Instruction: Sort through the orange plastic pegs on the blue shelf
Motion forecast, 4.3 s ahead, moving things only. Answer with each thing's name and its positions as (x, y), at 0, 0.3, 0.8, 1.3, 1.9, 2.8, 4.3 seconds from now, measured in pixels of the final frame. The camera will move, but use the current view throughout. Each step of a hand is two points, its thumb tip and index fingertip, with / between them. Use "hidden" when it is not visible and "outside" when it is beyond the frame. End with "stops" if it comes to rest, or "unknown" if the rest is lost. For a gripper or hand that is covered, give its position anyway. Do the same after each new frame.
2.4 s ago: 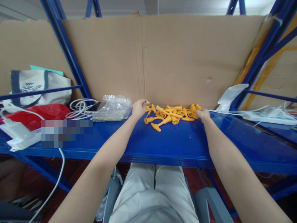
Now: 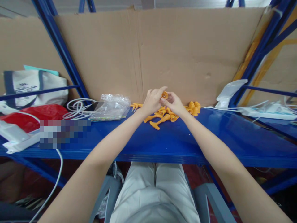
orange plastic peg cap: (165, 95) (165, 101) (162, 102) (163, 104) (163, 104) (163, 109) (162, 108)
small orange peg insert with metal pin: hidden hidden (155, 102) (156, 105) (156, 105) hidden (154, 110)
left hand: (160, 99)/(167, 88) (158, 105)/(166, 96) (151, 104)/(155, 103) (154, 106)/(156, 106) (153, 106)/(156, 106) (156, 110)/(159, 109) (155, 109)/(155, 111)
right hand: (159, 98)/(160, 95) (158, 101)/(162, 101) (162, 98)/(166, 104) (163, 101)/(167, 106) (162, 106)/(164, 103) (161, 109)/(158, 108) (161, 109)/(158, 107)

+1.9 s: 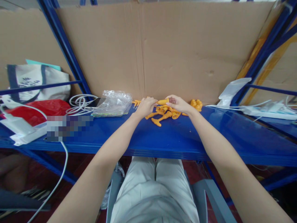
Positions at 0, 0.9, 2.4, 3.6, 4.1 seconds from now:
orange plastic peg cap: (164, 102) (164, 106) (163, 106) (164, 106) (183, 95)
right hand: (163, 103)/(165, 101) (162, 107)/(159, 106) (162, 107)/(159, 105) (163, 107)/(160, 105) (180, 96)/(180, 94)

